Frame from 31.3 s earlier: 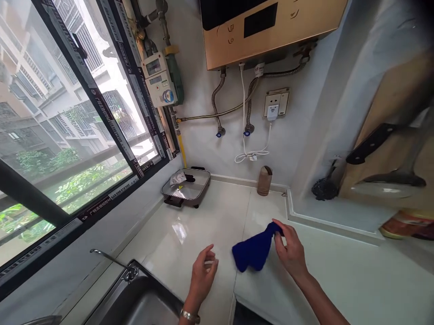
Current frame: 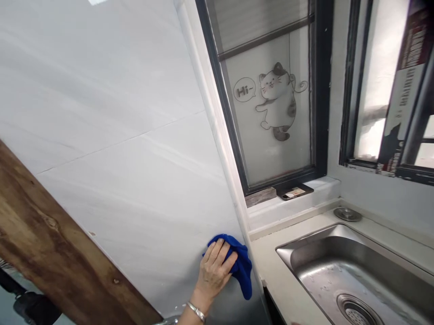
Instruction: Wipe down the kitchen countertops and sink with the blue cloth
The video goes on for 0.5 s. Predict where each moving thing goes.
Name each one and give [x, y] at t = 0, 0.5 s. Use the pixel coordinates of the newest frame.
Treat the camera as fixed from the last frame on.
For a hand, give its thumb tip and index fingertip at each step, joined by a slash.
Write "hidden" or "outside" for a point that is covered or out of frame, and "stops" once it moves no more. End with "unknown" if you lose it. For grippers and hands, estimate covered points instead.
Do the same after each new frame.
blue cloth: [232, 257] [152, 247]
left hand: [230, 265]/[234, 253] [154, 247]/[142, 244]

